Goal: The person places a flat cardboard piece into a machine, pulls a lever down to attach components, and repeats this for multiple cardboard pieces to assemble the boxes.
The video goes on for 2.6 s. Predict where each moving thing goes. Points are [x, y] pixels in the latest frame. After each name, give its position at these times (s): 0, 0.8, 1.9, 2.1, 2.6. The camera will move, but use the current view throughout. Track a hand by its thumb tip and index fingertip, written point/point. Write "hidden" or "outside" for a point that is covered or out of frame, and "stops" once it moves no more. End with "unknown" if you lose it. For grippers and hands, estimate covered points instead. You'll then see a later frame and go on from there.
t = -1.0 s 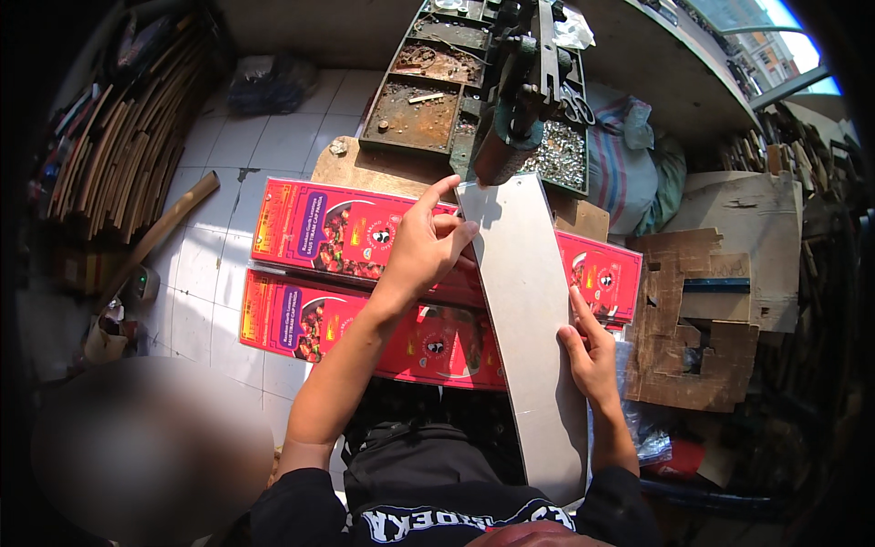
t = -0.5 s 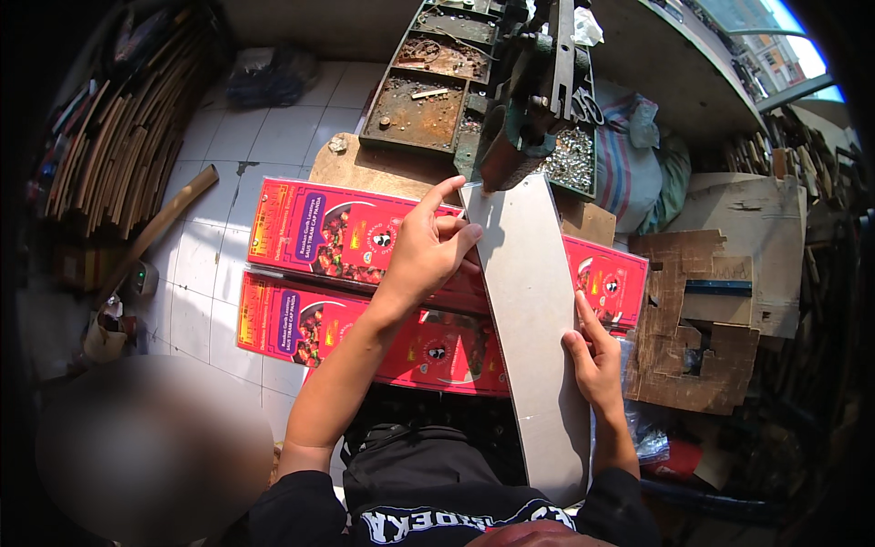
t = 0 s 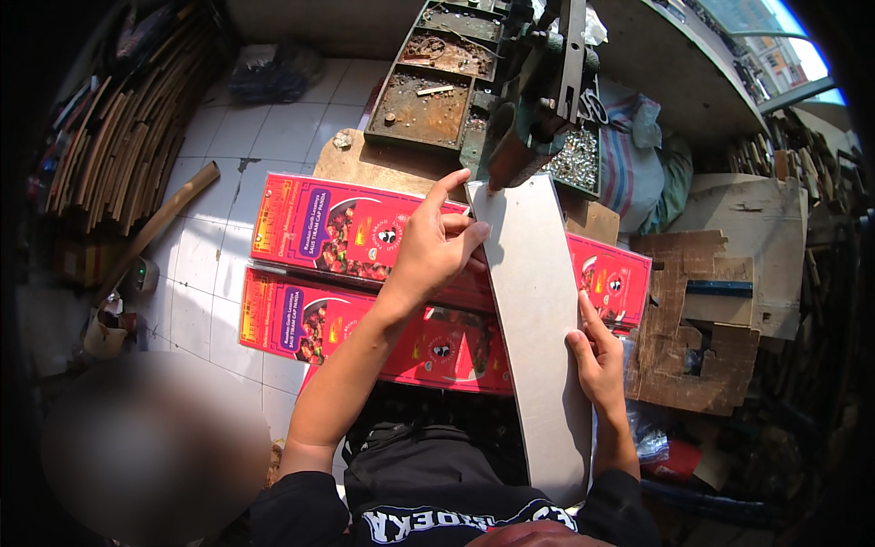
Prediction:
long cardboard panel with red printed front and grey back: [537, 321] [537, 322] [535, 354] [531, 373] [533, 383]
left hand: [486, 229]/[470, 180] [488, 224]/[473, 180] [479, 261]/[466, 204] [466, 284]/[452, 220] [365, 334]/[410, 297]
right hand: [569, 336]/[582, 295] [571, 333]/[582, 294] [603, 395]/[540, 356] [602, 442]/[506, 394] [567, 425]/[587, 379]

